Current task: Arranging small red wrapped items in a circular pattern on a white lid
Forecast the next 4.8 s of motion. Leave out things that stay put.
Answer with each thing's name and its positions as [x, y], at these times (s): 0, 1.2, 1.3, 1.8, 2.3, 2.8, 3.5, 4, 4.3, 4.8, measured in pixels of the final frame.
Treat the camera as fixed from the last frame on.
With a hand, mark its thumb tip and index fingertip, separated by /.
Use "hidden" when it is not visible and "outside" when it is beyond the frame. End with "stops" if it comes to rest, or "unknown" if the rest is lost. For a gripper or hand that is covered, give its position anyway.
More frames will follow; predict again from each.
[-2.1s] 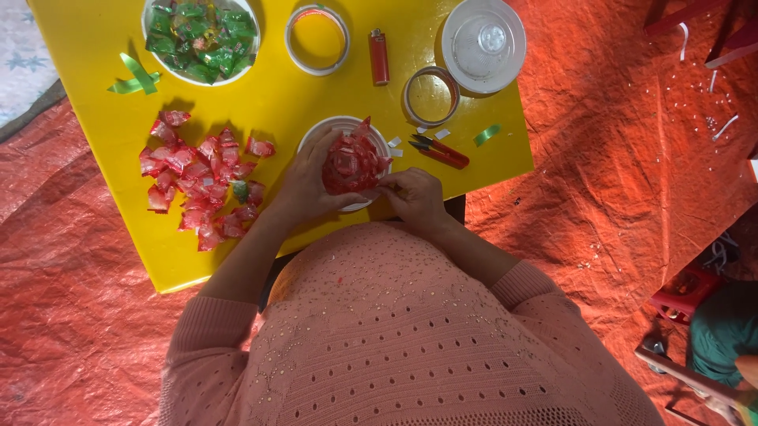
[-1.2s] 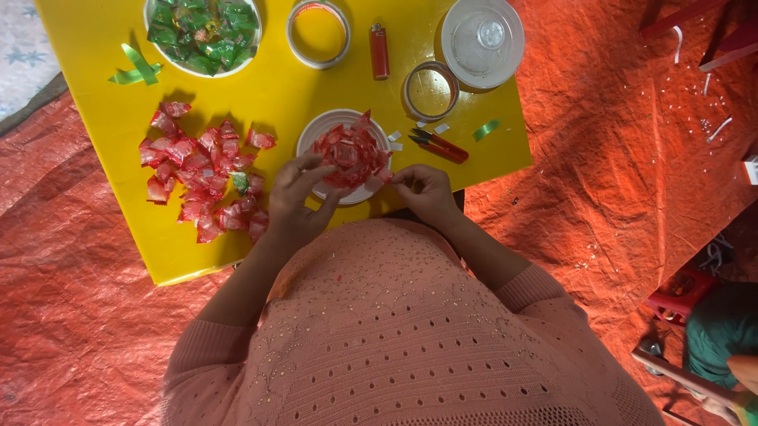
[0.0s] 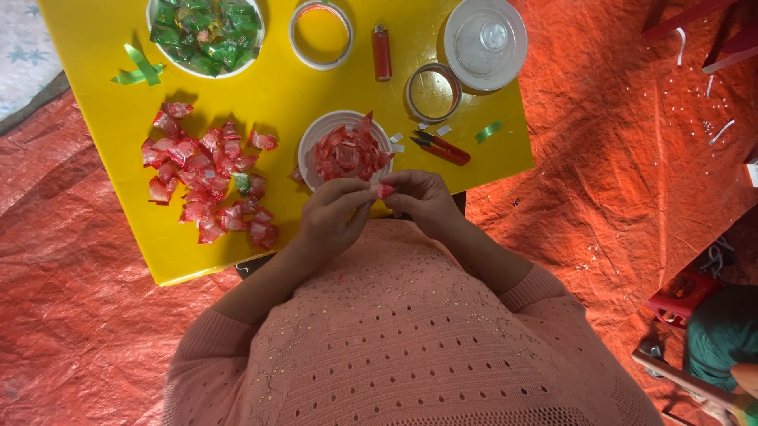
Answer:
small red wrapped candy: [383, 191] [374, 215] [376, 222] [380, 194] [373, 177] [375, 179] [374, 179] [375, 183] [379, 179] [376, 176]
left hand: [374, 197]/[377, 189] [366, 211]/[358, 185] [367, 218]/[360, 192] [353, 201]/[340, 179] [367, 187]/[343, 121] [366, 181]/[348, 126] [363, 175]/[345, 120] [361, 175]/[337, 116] [355, 170]/[329, 114] [358, 170]/[345, 128]
right hand: [384, 199]/[381, 182] [377, 220]/[376, 199] [373, 229]/[371, 208] [384, 196]/[383, 191] [377, 177]/[376, 176] [378, 175]/[382, 172] [377, 175]/[377, 171] [380, 182]/[382, 178] [382, 180]/[385, 175] [377, 174]/[381, 173]

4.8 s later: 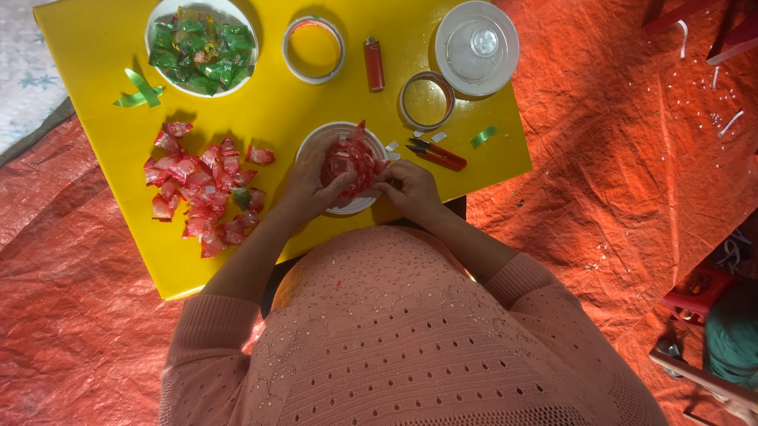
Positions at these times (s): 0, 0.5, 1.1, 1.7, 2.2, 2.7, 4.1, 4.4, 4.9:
left hand: [354, 180]/[340, 139] [354, 181]/[338, 139] [349, 181]/[325, 131] [356, 210]/[329, 137] [346, 206]/[311, 141] [350, 215]/[315, 145] [354, 216]/[347, 208] [339, 214]/[346, 207] [291, 195]/[297, 191]
right hand: [375, 182]/[378, 181] [374, 182]/[380, 181] [384, 170]/[387, 156] [382, 166]/[381, 161] [376, 125]/[374, 118] [357, 129]/[360, 118] [356, 116]/[347, 107] [354, 124]/[347, 111] [371, 152]/[361, 144]

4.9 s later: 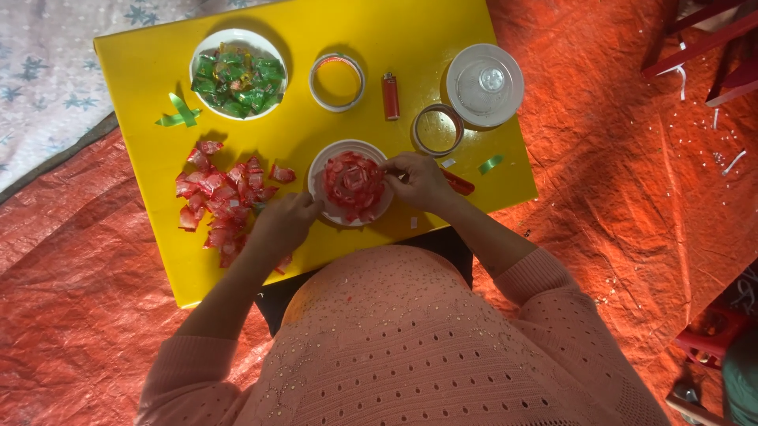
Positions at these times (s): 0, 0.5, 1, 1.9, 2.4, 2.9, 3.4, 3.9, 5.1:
left hand: [308, 213]/[313, 210] [344, 207]/[330, 196] [351, 171]/[345, 144] [353, 173]/[347, 147] [353, 173]/[351, 149] [353, 176]/[352, 154] [350, 172]/[346, 146] [323, 179]/[311, 150] [343, 218]/[333, 226]
right hand: [385, 175]/[376, 168] [391, 178]/[382, 171] [384, 182]/[378, 176] [392, 188]/[390, 181] [384, 195]/[383, 177] [380, 186]/[378, 174] [386, 191]/[381, 177] [396, 209]/[395, 197] [385, 204]/[380, 203]

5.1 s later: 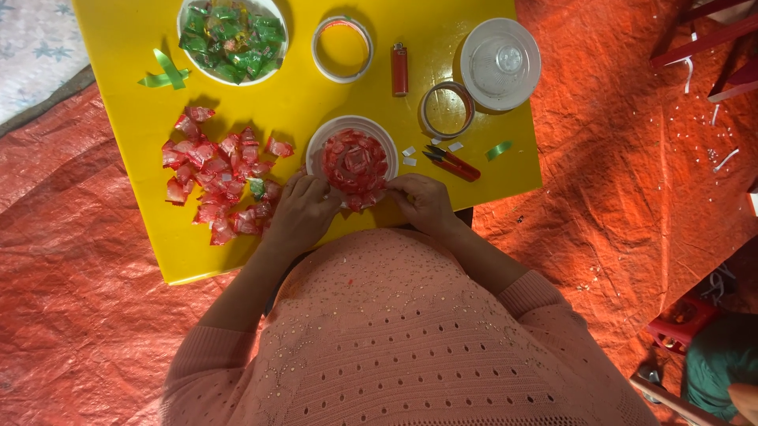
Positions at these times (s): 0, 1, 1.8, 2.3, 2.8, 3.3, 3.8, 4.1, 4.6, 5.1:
white lid with red candy rosette: [352, 161] [358, 167] [359, 167] [359, 166] [361, 168] stops
left hand: [344, 198]/[332, 205] [353, 163]/[332, 119] [372, 177]/[364, 146] [371, 175]/[365, 146] [369, 180]/[357, 132] [361, 221]/[350, 134] [361, 214]/[355, 137] [363, 211]/[357, 140] [366, 196]/[332, 124] [367, 220]/[349, 143]
right hand: [389, 186]/[384, 185] [388, 176]/[394, 170] [387, 175]/[386, 171] [385, 174]/[386, 171] [392, 177]/[391, 173] [392, 181]/[386, 150] [390, 177]/[383, 147] [389, 179]/[382, 148] [425, 158]/[405, 123] [382, 230]/[407, 161]

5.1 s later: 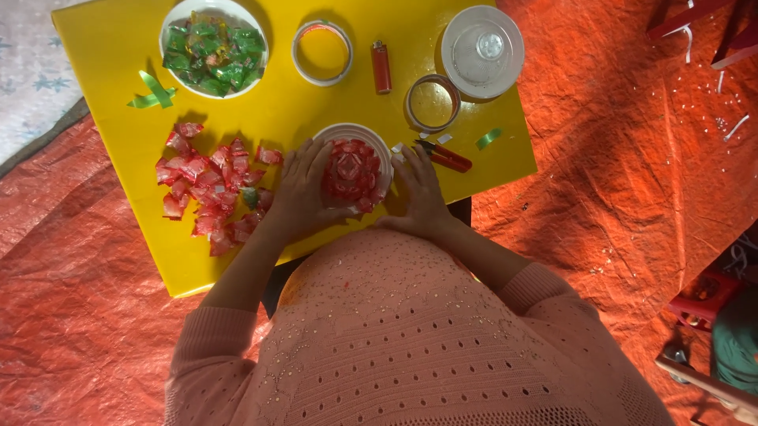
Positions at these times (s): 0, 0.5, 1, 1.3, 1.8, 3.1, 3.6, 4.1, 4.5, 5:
left hand: [358, 219]/[332, 144] [372, 205]/[328, 145] [362, 213]/[328, 140] [360, 210]/[336, 142] [371, 209]/[324, 141] [355, 150]/[361, 150] [352, 147]/[359, 150] [353, 150]/[357, 151] [351, 146]/[358, 134] [324, 151]/[331, 117]
right hand: [373, 228]/[392, 157] [386, 221]/[405, 152] [405, 215]/[415, 151] [404, 212]/[410, 149] [412, 174]/[404, 124] [361, 152]/[356, 131] [358, 150]/[353, 126] [361, 149]/[355, 123] [384, 147]/[366, 122] [397, 145]/[374, 114]

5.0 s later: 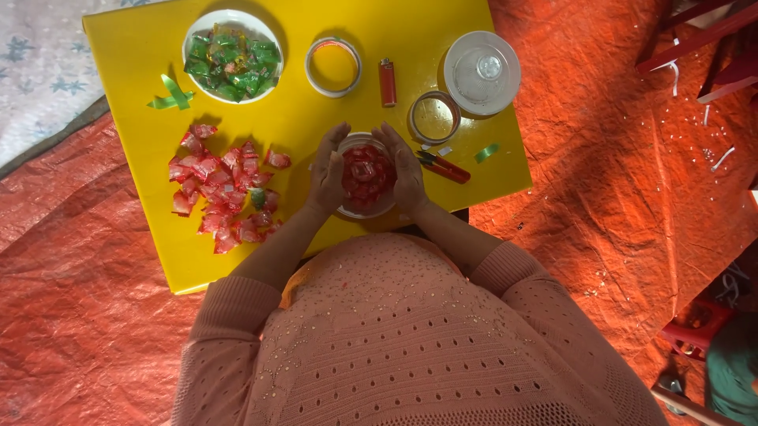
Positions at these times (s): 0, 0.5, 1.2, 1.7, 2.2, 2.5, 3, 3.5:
small red wrapped candy: [316, 195] [316, 195] [316, 195] [316, 195] [316, 195] [308, 197] [336, 210] [349, 209]
left hand: [336, 155]/[343, 125] [323, 148]/[336, 124] [331, 147]/[334, 139] [274, 164]/[263, 150] [324, 203]/[321, 181] [309, 195]/[307, 193] [332, 209]/[334, 220] [342, 216]/[343, 220]
right hand: [405, 152]/[384, 124] [425, 153]/[403, 124] [411, 161]/[403, 150] [386, 200]/[406, 152] [375, 217]/[394, 155] [378, 217]/[396, 159] [368, 208]/[364, 187] [356, 213]/[352, 204]

